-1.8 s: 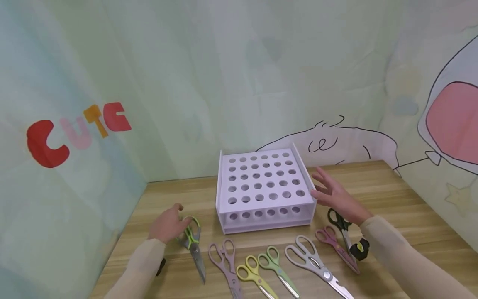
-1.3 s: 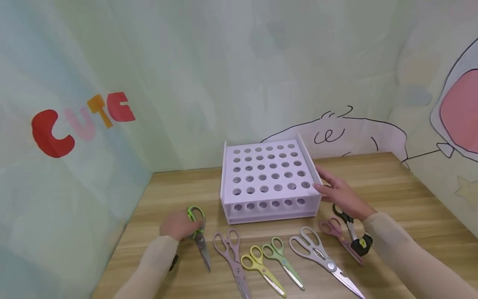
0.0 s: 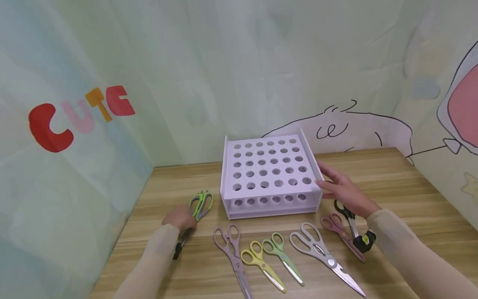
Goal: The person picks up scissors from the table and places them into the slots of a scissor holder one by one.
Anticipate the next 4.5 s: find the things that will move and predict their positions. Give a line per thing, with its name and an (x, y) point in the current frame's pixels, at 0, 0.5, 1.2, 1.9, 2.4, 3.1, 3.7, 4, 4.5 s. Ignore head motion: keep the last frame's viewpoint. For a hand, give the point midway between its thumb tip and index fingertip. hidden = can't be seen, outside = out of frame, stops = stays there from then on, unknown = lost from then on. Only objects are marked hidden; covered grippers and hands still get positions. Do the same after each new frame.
green and gray kitchen scissors: (196, 216) (194, 219) (193, 215) (197, 195) (201, 173) (207, 148) (215, 139) (221, 140) (230, 148)
left hand: (184, 225) (184, 224) (188, 214) (188, 189) (192, 168) (193, 146) (202, 138) (209, 139) (220, 147)

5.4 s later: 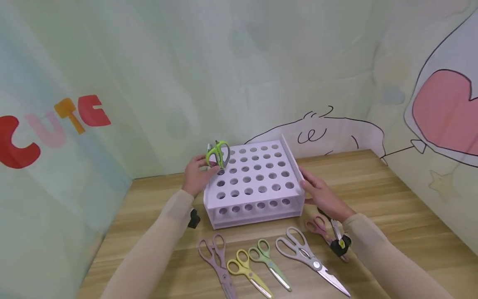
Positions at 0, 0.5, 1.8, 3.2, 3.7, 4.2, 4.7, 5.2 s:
mauve kitchen scissors: (220, 268) (220, 268) (220, 268) (205, 269) (204, 258) (201, 246) (203, 206) (198, 169)
left hand: (208, 166) (209, 167) (181, 198) (201, 239) (203, 241) (199, 223) (194, 184) (178, 150)

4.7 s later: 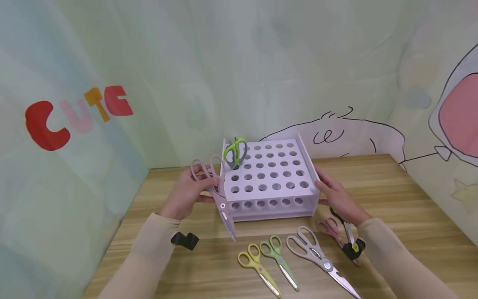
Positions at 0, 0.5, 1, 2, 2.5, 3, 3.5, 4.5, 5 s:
mauve kitchen scissors: (219, 198) (216, 161) (218, 155) (232, 166) stops
left hand: (210, 176) (197, 142) (202, 137) (224, 159) (226, 161) (224, 157) (206, 167) (239, 248) (242, 251)

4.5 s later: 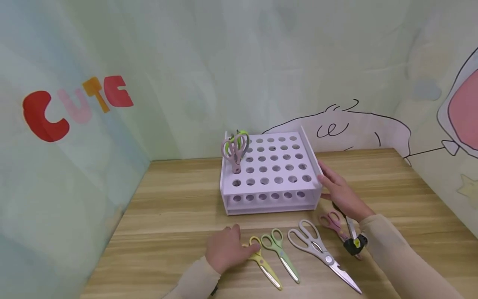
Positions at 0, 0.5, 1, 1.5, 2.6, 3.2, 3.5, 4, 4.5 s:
small yellow scissors: (258, 258) (257, 259) (247, 258) (245, 251) (235, 207) (227, 178) (227, 168) (227, 166) (232, 171)
left hand: (240, 242) (243, 245) (240, 243) (241, 236) (227, 189) (217, 163) (213, 154) (215, 152) (224, 157)

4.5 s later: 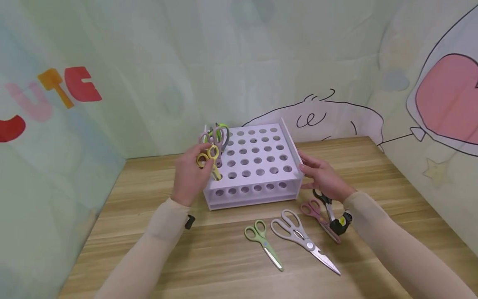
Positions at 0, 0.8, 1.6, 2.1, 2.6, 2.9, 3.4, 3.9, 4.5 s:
small yellow scissors: (213, 166) (218, 176) stops
left hand: (204, 152) (211, 166) (212, 166) (211, 170) (217, 177) (217, 177) (229, 185) (253, 201) (285, 225)

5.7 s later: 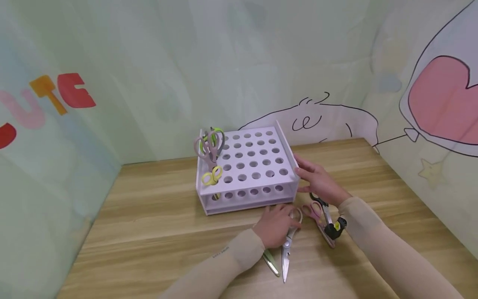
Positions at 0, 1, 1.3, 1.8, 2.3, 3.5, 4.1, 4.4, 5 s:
white kitchen scissors: (288, 240) (280, 231) (281, 225) (278, 224) (271, 214) (233, 139) (236, 140) (238, 145) (239, 156)
left hand: (284, 227) (271, 221) (272, 228) (275, 224) (269, 210) (227, 133) (228, 135) (229, 143) (228, 152)

